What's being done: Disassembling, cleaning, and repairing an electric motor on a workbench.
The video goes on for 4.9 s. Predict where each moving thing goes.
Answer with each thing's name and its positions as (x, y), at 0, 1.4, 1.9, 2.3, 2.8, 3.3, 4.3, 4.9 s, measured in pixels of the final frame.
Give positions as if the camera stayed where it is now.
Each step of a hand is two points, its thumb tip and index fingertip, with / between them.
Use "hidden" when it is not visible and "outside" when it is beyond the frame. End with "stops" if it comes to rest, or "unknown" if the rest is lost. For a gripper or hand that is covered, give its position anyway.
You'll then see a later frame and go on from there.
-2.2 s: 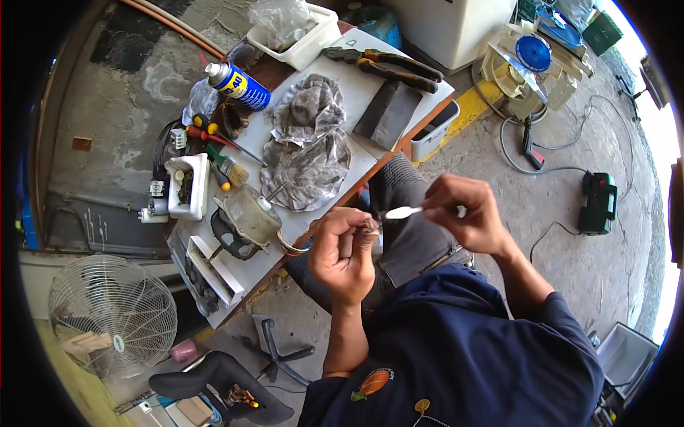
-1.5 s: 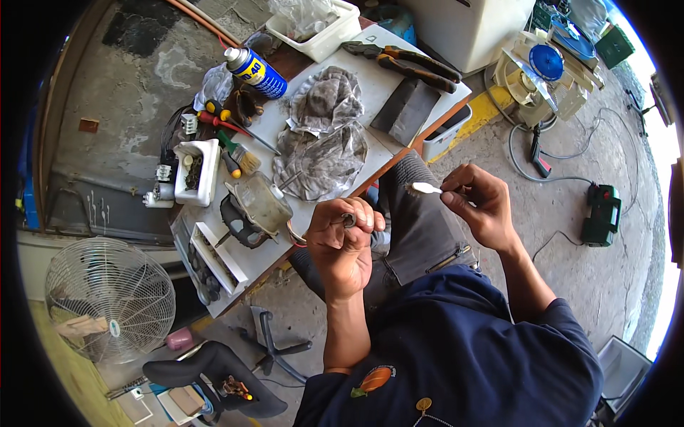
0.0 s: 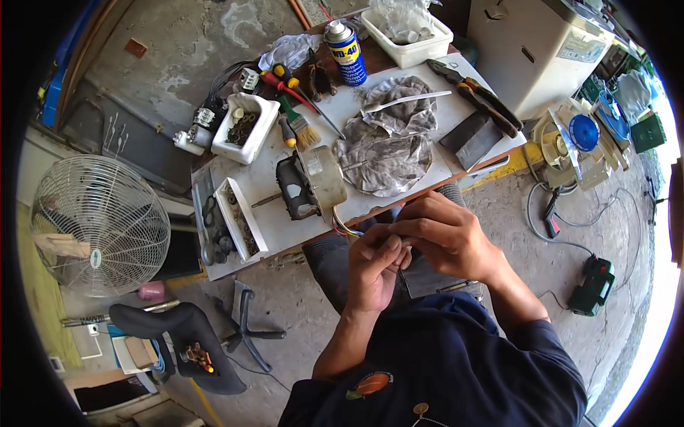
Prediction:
electric motor with wires: (312, 184) (313, 180) (338, 258) (355, 256) (365, 256) (367, 252) (378, 279) (379, 264)
left hand: (390, 243)/(396, 229) (325, 214)/(301, 156) (324, 274)/(318, 244) (335, 267)/(341, 243) (350, 268)/(355, 246) (379, 264)/(351, 246) (340, 276)/(379, 265) (374, 284)/(365, 267)
right hand: (410, 241)/(391, 230) (410, 222)/(393, 174) (413, 237)/(379, 197) (424, 236)/(385, 201) (423, 236)/(389, 206) (399, 212)/(390, 208) (390, 232)/(387, 232) (381, 219)/(381, 214)

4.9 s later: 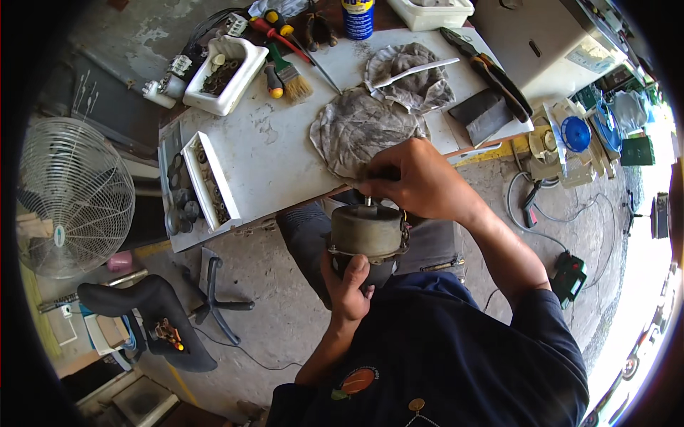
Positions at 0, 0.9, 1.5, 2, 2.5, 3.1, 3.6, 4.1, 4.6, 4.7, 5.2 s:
electric motor with wires: (366, 240) (368, 227) (369, 225) (368, 227) (368, 231) (367, 232) (363, 231) (365, 227) stops
large black and orange pliers: (486, 69) (486, 69) (486, 69) (486, 69) (486, 69) (486, 69) (485, 64) (502, 45) (513, 129) (486, 145) (388, 141)
left hand: (359, 262)/(349, 241) (371, 238)/(358, 224) (373, 238)/(360, 226) (371, 240)/(357, 230) (368, 243)/(354, 230) (367, 245)/(354, 231) (351, 240)/(351, 230) (350, 240)/(350, 227) (348, 236)/(354, 226) (350, 237)/(355, 228) (361, 235)/(353, 229)
right hand: (375, 191)/(375, 184) (388, 182)/(376, 180) (384, 182)/(373, 181) (381, 184)/(369, 184) (383, 189)/(370, 188) (382, 187)/(367, 188) (491, 60)/(494, 49) (507, 57)/(505, 37) (484, 153)/(490, 128) (461, 173)/(462, 155) (399, 183)/(408, 175)

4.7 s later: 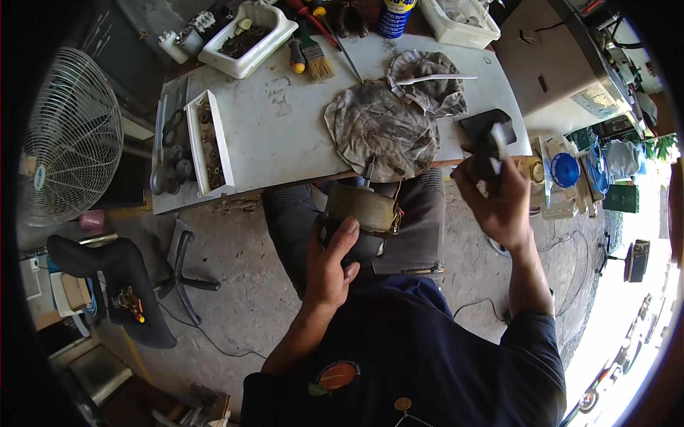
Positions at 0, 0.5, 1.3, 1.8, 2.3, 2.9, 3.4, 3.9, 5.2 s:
large black and orange pliers: (492, 158) (399, 136) (382, 140) (381, 141) (380, 141) (381, 141) (382, 140) (381, 140) (371, 152)
right hand: (464, 180)/(468, 163) (402, 179)/(413, 172) (387, 179)/(397, 170) (387, 179)/(396, 170) (386, 179)/(396, 170) (389, 179)/(396, 170) (389, 179)/(396, 170) (390, 179)/(396, 169) (383, 177)/(386, 167)

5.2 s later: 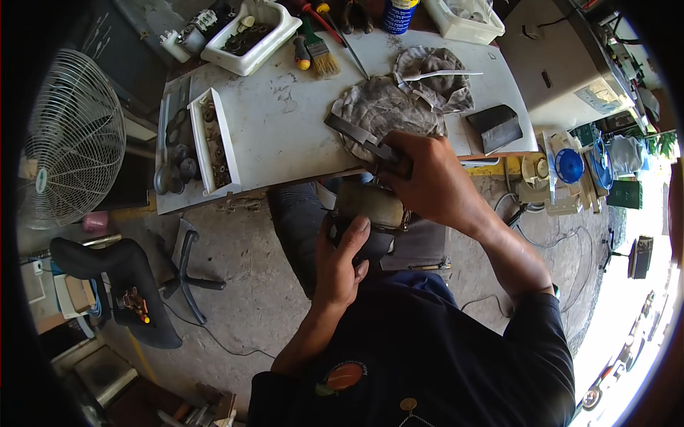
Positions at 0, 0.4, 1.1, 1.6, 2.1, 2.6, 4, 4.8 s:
electric motor with wires: (367, 215) (364, 217) (282, 303) (298, 313) (305, 328) (318, 319) hidden hidden
large black and orange pliers: (378, 149) (376, 160) (481, 110) (410, 105) (386, 100) (401, 116) stops
left hand: (357, 222)/(357, 218) (353, 226)/(352, 218) (244, 320)/(270, 274) (253, 328)/(280, 297) (283, 339)/(294, 323) (281, 346)/(298, 315) (264, 260)/(261, 257) (281, 283)/(280, 279)
right hand: (391, 174)/(394, 164) (389, 173)/(389, 162) (466, 144)/(471, 131) (401, 123)/(414, 94) (373, 120)/(380, 91) (327, 258)/(311, 251) (362, 169)/(362, 172) (337, 178)/(336, 180)

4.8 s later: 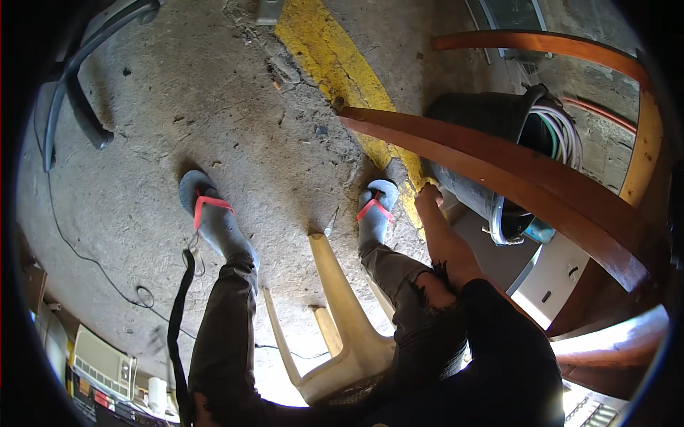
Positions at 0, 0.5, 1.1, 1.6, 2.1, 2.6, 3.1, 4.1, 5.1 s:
electric motor with wires: hidden (156, 392) (287, 406) (356, 394) (406, 424) (488, 423) outside (518, 394) (517, 386)
left hand: (209, 220)/(212, 213) (166, 421)/(158, 397) (235, 422)/(295, 400) outside/(354, 383) outside/(411, 405) outside/(511, 422) outside/(503, 416) (523, 403)/(524, 392) (522, 397)/(519, 387)
right hand: (398, 170)/(394, 169) (467, 237)/(456, 234) outside unknown

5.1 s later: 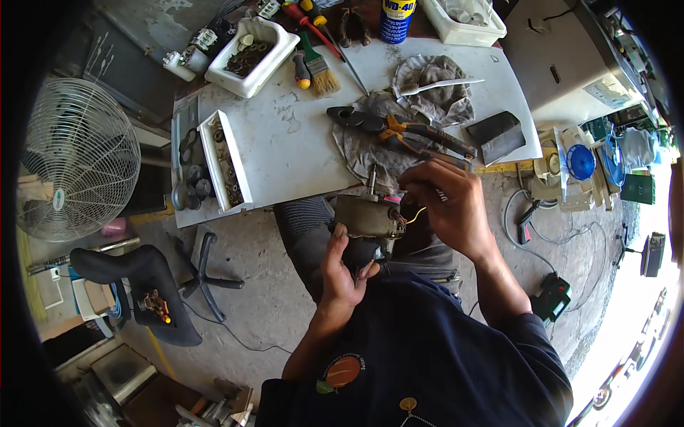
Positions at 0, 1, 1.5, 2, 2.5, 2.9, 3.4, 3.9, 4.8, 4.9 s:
large black and orange pliers: (398, 130) (398, 130) (398, 130) (398, 130) (398, 130) (398, 130) (397, 128) (432, 185) (424, 187) (425, 180)
left hand: (336, 233)/(342, 228) (351, 237)/(356, 224) (350, 233)/(357, 222) (344, 233)/(351, 224) (339, 234)/(348, 226) (334, 234)/(345, 226) (334, 233)/(346, 227) (338, 232)/(346, 226) stops
right hand: (415, 188)/(408, 178) (396, 191)/(378, 186) (392, 187)/(374, 184) (399, 189)/(373, 183) (400, 190)/(375, 185) (404, 189)/(377, 182) (400, 143)/(390, 114) (445, 201)/(417, 170) (440, 200)/(399, 182) (440, 198)/(403, 176)

